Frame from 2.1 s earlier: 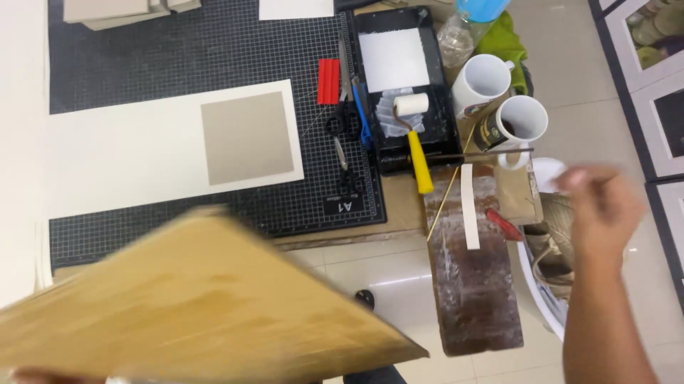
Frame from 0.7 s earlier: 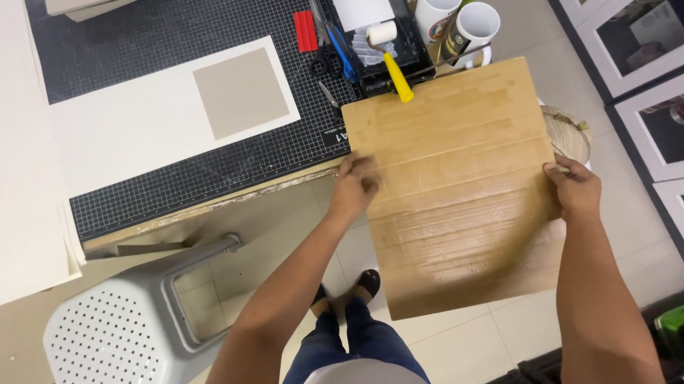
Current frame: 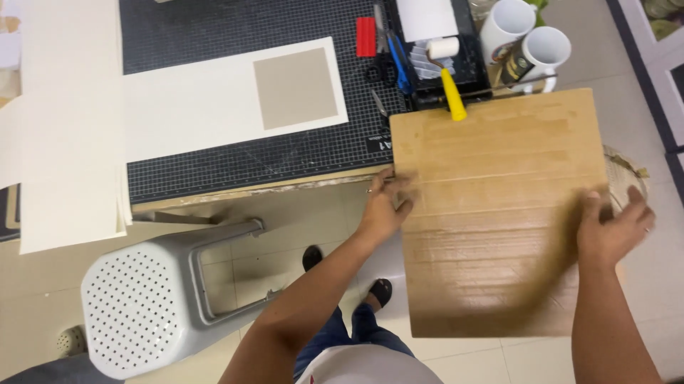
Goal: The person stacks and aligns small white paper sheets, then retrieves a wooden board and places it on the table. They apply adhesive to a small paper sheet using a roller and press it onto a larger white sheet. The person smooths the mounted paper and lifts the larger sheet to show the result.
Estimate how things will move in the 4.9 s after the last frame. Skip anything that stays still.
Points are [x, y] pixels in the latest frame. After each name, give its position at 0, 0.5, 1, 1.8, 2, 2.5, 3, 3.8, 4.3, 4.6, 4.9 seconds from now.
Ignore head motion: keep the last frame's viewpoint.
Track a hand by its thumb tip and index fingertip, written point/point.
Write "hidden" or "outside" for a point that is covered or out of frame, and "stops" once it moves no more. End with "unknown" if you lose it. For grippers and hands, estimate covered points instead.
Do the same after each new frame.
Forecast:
square grey card sheet: [295, 89] [295, 89] [295, 89] [295, 89] [295, 89] [295, 89] [296, 91] [383, 132] [474, 185] [462, 187] [462, 187]
narrow grey card strip: hidden outside outside outside outside outside [234, 68] [323, 122] [447, 191] [534, 198] [528, 192]
left hand: [410, 199]/[410, 178] [237, 83]/[233, 68] outside outside outside outside [228, 62]/[237, 73] [312, 125]/[320, 126] [449, 210]/[442, 204] [503, 214]/[498, 204] [507, 207]/[516, 181]
right hand: [595, 194]/[633, 187] [387, 130]/[387, 126] outside outside outside outside [305, 83]/[321, 71] [417, 139]/[432, 131] [503, 204]/[517, 197] [539, 223]/[553, 210] [534, 217]/[551, 202]

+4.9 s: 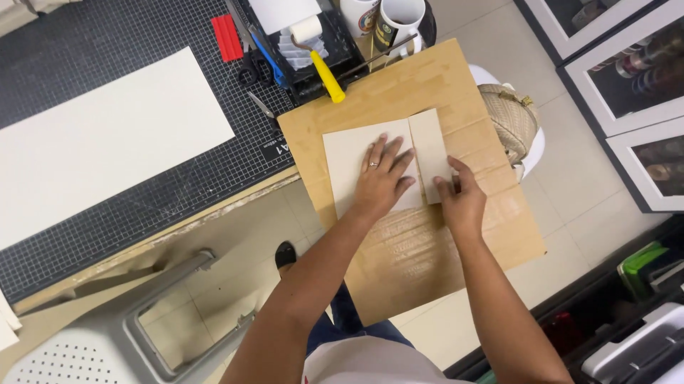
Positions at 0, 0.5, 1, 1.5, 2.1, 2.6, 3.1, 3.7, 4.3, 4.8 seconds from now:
yellow-handled glue roller: [316, 59] [316, 59] [316, 59] [317, 56] [297, 19] [321, 39] [321, 26] [335, 56] [410, 98] [421, 169]
left hand: [414, 178]/[413, 151] [418, 181]/[420, 152] [417, 178]/[418, 153] [306, 110]/[306, 97] [313, 109]/[313, 103] [306, 113]/[309, 97] [289, 113]/[299, 93] [295, 115]/[304, 95] [347, 173]/[355, 152] [424, 249]/[422, 204]
right hand: [440, 180]/[451, 161] [436, 182]/[447, 164] [433, 160]/[443, 143] [325, 84]/[329, 57] [308, 39]/[304, 20] [326, 40]/[326, 34] [329, 33]/[336, 31] [339, 57]/[342, 49] [421, 135]/[422, 109] [429, 195]/[428, 178]

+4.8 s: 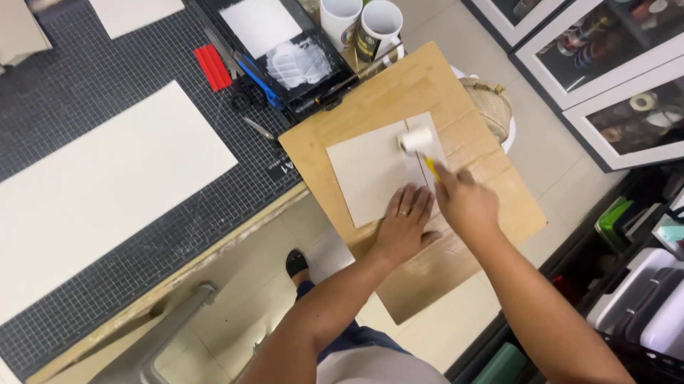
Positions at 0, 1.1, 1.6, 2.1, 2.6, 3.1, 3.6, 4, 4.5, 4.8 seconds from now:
yellow-handled glue roller: [429, 161] [449, 167] [463, 206] [467, 212] [445, 149] [477, 218] [432, 150] [456, 216] [410, 153] [423, 187]
left hand: [441, 236]/[432, 194] [440, 233]/[431, 194] [406, 208]/[404, 183] [406, 207]/[403, 184] [404, 207]/[401, 186] [390, 209]/[399, 187] [386, 211]/[394, 187] [387, 206]/[389, 183] [360, 215]/[351, 212] [354, 211]/[350, 211]
right hand: [440, 184]/[437, 168] [456, 181]/[455, 166] [475, 230]/[471, 212] [477, 237]/[475, 218] [455, 174]/[455, 156] [490, 244]/[488, 228] [442, 174]/[441, 156] [470, 246]/[468, 225] [421, 180]/[420, 160] [435, 216]/[435, 195]

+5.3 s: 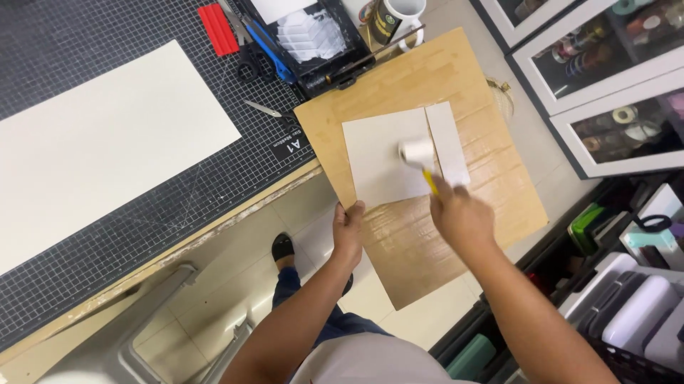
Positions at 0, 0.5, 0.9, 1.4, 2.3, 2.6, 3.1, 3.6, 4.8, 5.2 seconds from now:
yellow-handled glue roller: [426, 173] [408, 144] [411, 167] [306, 18] [390, 146] [382, 173] [369, 149] [366, 168] [413, 194] [425, 148]
left hand: [363, 199]/[357, 198] [363, 199]/[358, 200] [364, 202]/[360, 200] [363, 204]/[363, 204] [363, 204]/[359, 201] [362, 202]/[358, 201] [363, 202]/[359, 201] [367, 212]/[360, 207] [366, 221]/[358, 203] [364, 223]/[358, 205]
right hand: [434, 200]/[436, 179] [415, 177]/[416, 157] [423, 195]/[421, 173] [317, 36]/[315, 18] [397, 180]/[398, 159] [394, 201]/[394, 181] [376, 184]/[379, 163] [375, 198]/[376, 177] [420, 220]/[421, 199] [434, 180]/[435, 159]

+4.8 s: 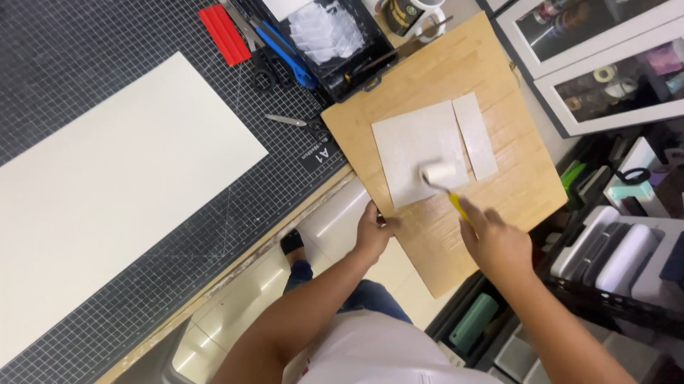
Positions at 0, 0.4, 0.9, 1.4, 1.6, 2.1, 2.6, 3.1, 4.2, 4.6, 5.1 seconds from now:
yellow-handled glue roller: [452, 196] [458, 149] [472, 182] [472, 189] [440, 203] [458, 194] [493, 119] [480, 109] [445, 224] [403, 162] [438, 188]
right hand: [462, 221]/[460, 201] [469, 180]/[469, 159] [485, 205]/[482, 185] [503, 193]/[482, 187] [472, 201]/[452, 196] [489, 200]/[472, 197] [524, 127]/[504, 115] [509, 109]/[483, 101] [455, 248]/[451, 225] [409, 196]/[411, 173] [443, 213]/[444, 193]

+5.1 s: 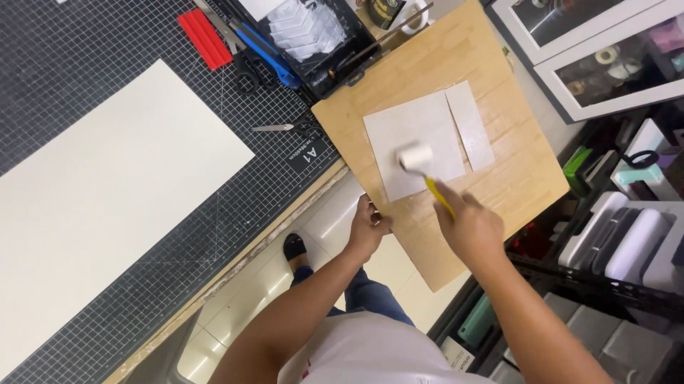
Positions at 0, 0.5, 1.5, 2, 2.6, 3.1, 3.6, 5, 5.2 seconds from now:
square grey card sheet: [415, 145] [415, 145] [415, 145] [415, 145] [415, 145] [409, 143] [415, 139] [449, 148] [449, 147]
yellow-handled glue roller: [430, 181] [464, 206] [480, 121] [530, 186] [326, 55] stops
left hand: [389, 220]/[378, 197] [390, 221]/[378, 198] [391, 218]/[377, 195] [391, 219]/[376, 198] [369, 219]/[350, 196] [409, 213]/[376, 182] [402, 184]/[362, 173] [420, 208]/[396, 183] [414, 204]/[393, 179]
right hand: [435, 206]/[436, 186] [473, 232]/[470, 213] [488, 150]/[487, 131] [544, 207]/[542, 187] [347, 78]/[345, 56] [462, 156]/[461, 146] [464, 150]/[460, 143] [497, 149]/[501, 144] [493, 153]/[495, 145]

